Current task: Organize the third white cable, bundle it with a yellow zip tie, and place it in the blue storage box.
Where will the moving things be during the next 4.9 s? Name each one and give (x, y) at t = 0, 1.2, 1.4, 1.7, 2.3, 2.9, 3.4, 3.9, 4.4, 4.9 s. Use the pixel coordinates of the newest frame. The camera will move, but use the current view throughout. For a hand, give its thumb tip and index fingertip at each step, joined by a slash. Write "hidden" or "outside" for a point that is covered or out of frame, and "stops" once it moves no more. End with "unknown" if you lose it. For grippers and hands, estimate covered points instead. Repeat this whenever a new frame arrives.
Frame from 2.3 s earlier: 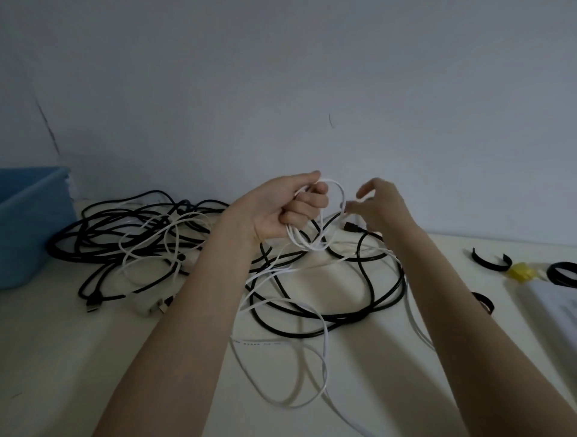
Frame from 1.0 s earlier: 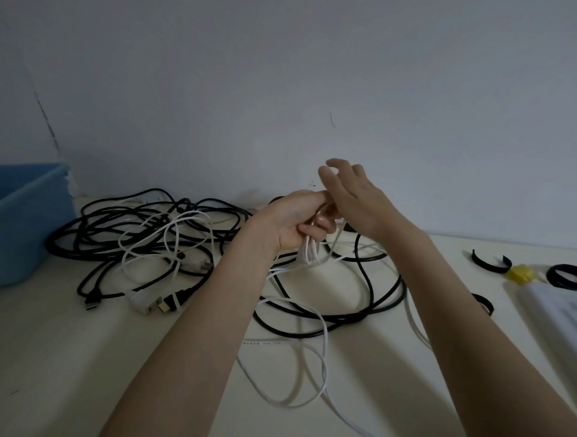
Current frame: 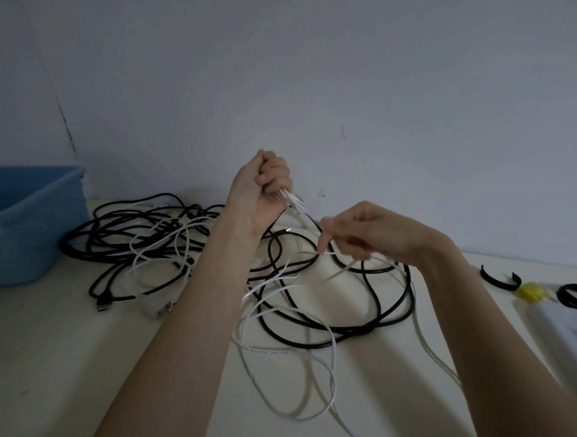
white cable: (294, 205) (320, 239) (320, 236) (328, 240) (336, 234) (331, 216) (358, 217) (313, 122) (301, 174) (312, 164)
left hand: (275, 155)/(268, 161) (346, 203)/(344, 213) (345, 200)/(345, 213) (348, 212)/(356, 225) (346, 194)/(357, 194) (351, 132)/(339, 153) (371, 142)/(374, 155) (305, 51)/(284, 46) (326, 108)/(320, 108) (332, 117)/(341, 129)
right hand: (319, 219)/(316, 254) (354, 209)/(350, 217) (361, 203)/(347, 191) (357, 190)/(354, 190) (333, 187)/(324, 186) (334, 154)/(353, 159) (352, 174)/(355, 182) (369, 161)/(334, 169) (329, 165)/(359, 162) (343, 113)/(328, 115)

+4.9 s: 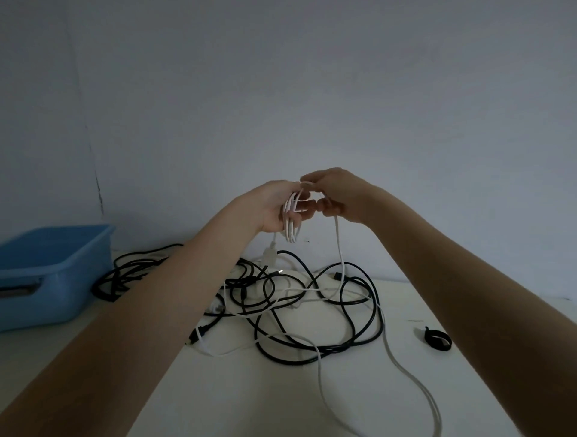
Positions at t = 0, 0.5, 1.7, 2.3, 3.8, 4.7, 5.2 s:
white cable: (291, 221) (299, 220) (304, 158) (309, 214) (304, 204) (293, 172) (272, 203)
left hand: (303, 190)/(307, 199) (296, 196)/(305, 199) (313, 98)/(311, 101) (314, 169)/(318, 177) (312, 180)/(311, 177) (300, 128)/(295, 124) (290, 161)/(286, 165)
right hand: (309, 187)/(301, 187) (298, 220)/(292, 189) (334, 42)/(338, 34) (336, 147)/(334, 158) (305, 200)/(321, 239) (356, 7)/(360, 30) (327, 197)/(315, 177)

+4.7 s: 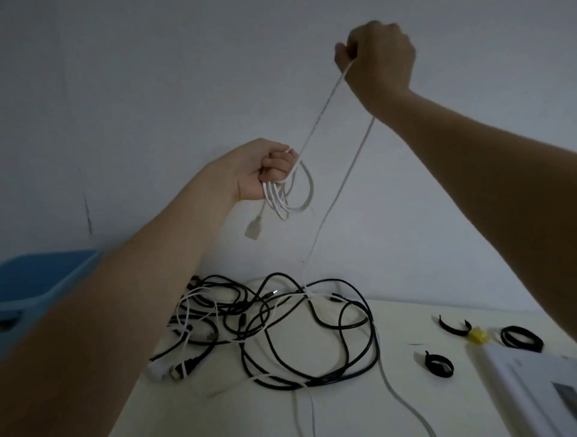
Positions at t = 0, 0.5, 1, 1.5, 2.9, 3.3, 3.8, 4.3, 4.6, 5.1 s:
white cable: (285, 196) (264, 229) (301, 247) (335, 234) (316, 212) (319, 214) (314, 214) (316, 206) (315, 223) (322, 255)
left hand: (291, 153)/(285, 150) (281, 186)/(278, 191) (316, 190)/(307, 207) (318, 174)/(323, 201) (277, 166)/(287, 192) (288, 165)/(294, 197) (275, 192)/(282, 208) (281, 206)/(291, 229) (286, 190)/(309, 217) (333, 206)/(328, 218)
right hand: (342, 39)/(347, 59) (320, 222)/(308, 199) (310, 207)/(333, 214) (339, 204)/(364, 210) (307, 220)/(302, 232) (305, 231)/(304, 224) (305, 245)/(305, 236) (326, 223)/(328, 219) (335, 207)/(352, 220) (339, 220)/(349, 225)

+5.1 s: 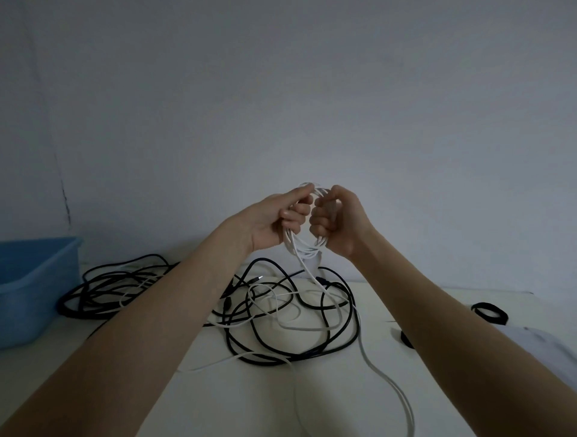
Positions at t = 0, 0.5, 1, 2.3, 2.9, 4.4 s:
white cable: (303, 236) (307, 236) (260, 188) (293, 238) (286, 249) (308, 231)
left hand: (313, 189)/(309, 200) (318, 224)/(325, 232) (267, 179)/(272, 183) (307, 221)/(304, 226) (321, 220)/(306, 234) (323, 199)/(323, 206)
right hand: (320, 202)/(329, 207) (317, 200)/(324, 206) (317, 234)/(337, 245) (349, 208)/(344, 198) (296, 235)/(329, 241) (310, 226)/(318, 235)

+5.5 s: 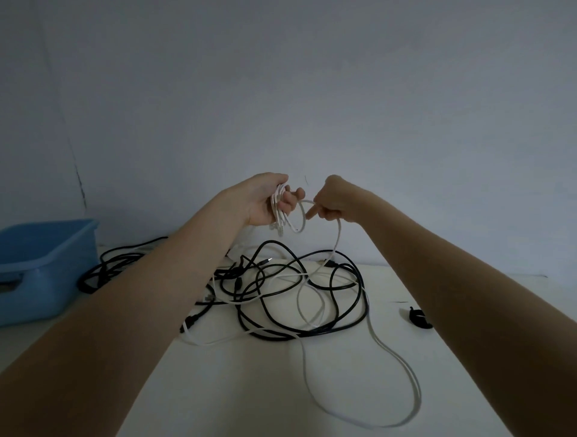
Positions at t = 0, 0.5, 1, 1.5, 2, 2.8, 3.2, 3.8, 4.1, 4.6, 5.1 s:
white cable: (283, 212) (293, 217) (301, 207) (287, 175) (280, 178) (269, 160) (278, 196) (265, 212) (272, 212) (313, 184) (316, 199)
left hand: (288, 181)/(289, 187) (296, 192)/(306, 205) (299, 178)/(316, 183) (271, 140)/(272, 140) (289, 135)/(285, 134) (274, 126)/(276, 128) (286, 154)/(292, 163) (284, 181)/(279, 188) (288, 176)/(278, 186) (308, 138)/(314, 162) (334, 178)/(338, 184)
right hand: (321, 203)/(320, 204) (321, 196)/(309, 191) (309, 195)/(295, 186) (311, 183)/(301, 177) (305, 186)/(333, 204) (302, 109)/(315, 113) (285, 171)/(283, 169) (292, 222)/(297, 183) (290, 204)/(281, 204) (325, 183)/(322, 193) (318, 212)/(321, 214)

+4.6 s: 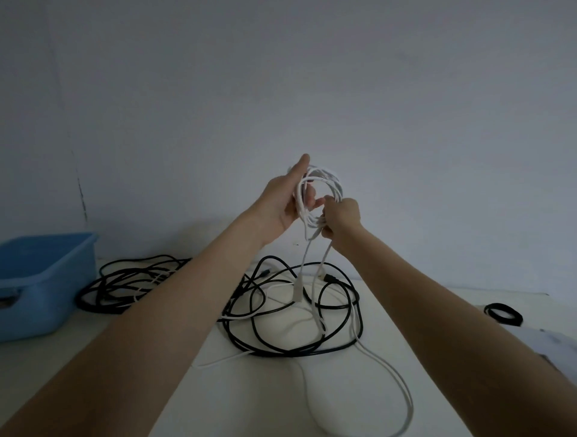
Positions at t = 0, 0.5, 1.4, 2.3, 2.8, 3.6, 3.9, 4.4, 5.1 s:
white cable: (316, 203) (318, 217) (276, 211) (313, 227) (297, 184) (293, 181) (325, 233) (257, 206) (323, 229)
left hand: (311, 159)/(317, 182) (337, 197)/(341, 203) (276, 171)/(265, 176) (321, 186)/(332, 198) (292, 145)/(296, 140) (292, 145)/(298, 137) (337, 202)/(341, 207) (265, 175)/(267, 174) (331, 199)/(346, 211)
right hand: (327, 201)/(324, 211) (320, 229)/(323, 232) (346, 216)/(355, 214) (329, 184)/(324, 186) (311, 241)/(314, 261) (359, 152)/(359, 191) (330, 178)/(331, 181) (323, 262)/(329, 263) (338, 128)/(331, 155)

